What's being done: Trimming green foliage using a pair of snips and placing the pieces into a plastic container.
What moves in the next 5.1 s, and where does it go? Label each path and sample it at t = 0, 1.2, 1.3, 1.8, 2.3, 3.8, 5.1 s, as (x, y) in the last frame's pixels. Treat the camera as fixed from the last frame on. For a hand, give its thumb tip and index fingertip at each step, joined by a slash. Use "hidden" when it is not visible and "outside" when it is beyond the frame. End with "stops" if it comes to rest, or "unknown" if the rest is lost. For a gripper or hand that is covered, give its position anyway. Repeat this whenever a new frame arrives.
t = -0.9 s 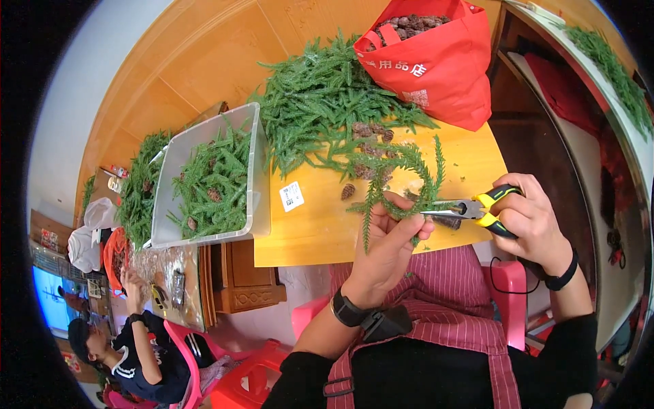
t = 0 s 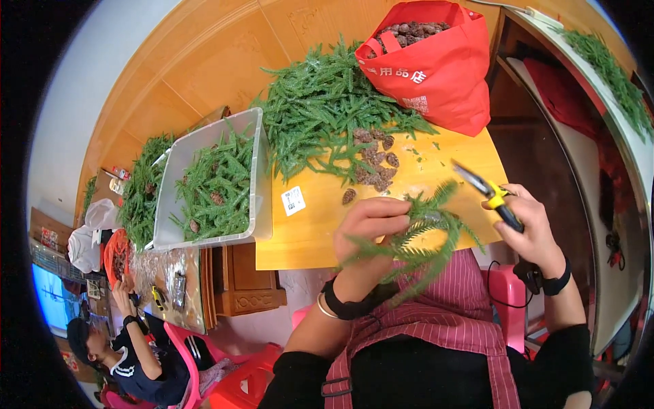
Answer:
green foliage wreath ring: (421, 237) (438, 251) (436, 253) (431, 256) (424, 259) (405, 270) (411, 268)
yellow and black needle-nose pliers: (493, 194) (441, 187) (441, 189) (438, 193) (485, 208) (478, 245) (481, 244)
left hand: (402, 225)/(402, 217) (438, 236)/(433, 213) (437, 236)/(434, 217) (422, 240)/(420, 224) (421, 237)/(425, 226) (413, 247)/(420, 240) (418, 245)/(427, 237)
right hand: (500, 228)/(494, 211) (449, 228)/(454, 225) (450, 229)/(453, 225) (451, 235)/(451, 230) (499, 243)/(501, 232) (505, 273)/(514, 256) (508, 270)/(517, 254)

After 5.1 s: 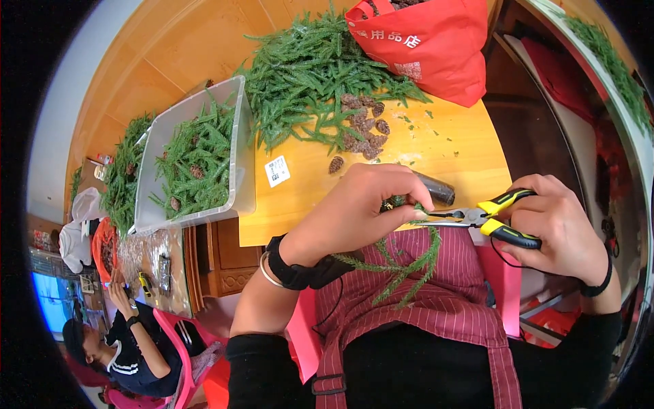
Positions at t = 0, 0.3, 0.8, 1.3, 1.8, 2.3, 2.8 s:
green foliage wreath ring: (407, 241) (408, 242) (409, 243) (412, 243) (415, 243) (408, 245) (414, 223)
yellow and black needle-nose pliers: (482, 217) (483, 219) (491, 218) (490, 216) (495, 220) (493, 219) (492, 203)
left hand: (415, 215)/(425, 207) (413, 217)/(425, 212) (415, 222)/(432, 220) unknown
right hand: (511, 247)/(521, 229) (511, 247)/(521, 231) (515, 243)/(523, 227) (518, 244)/(524, 227) (520, 254)/(525, 234) (513, 247)/(531, 229) (507, 234)/(529, 216)

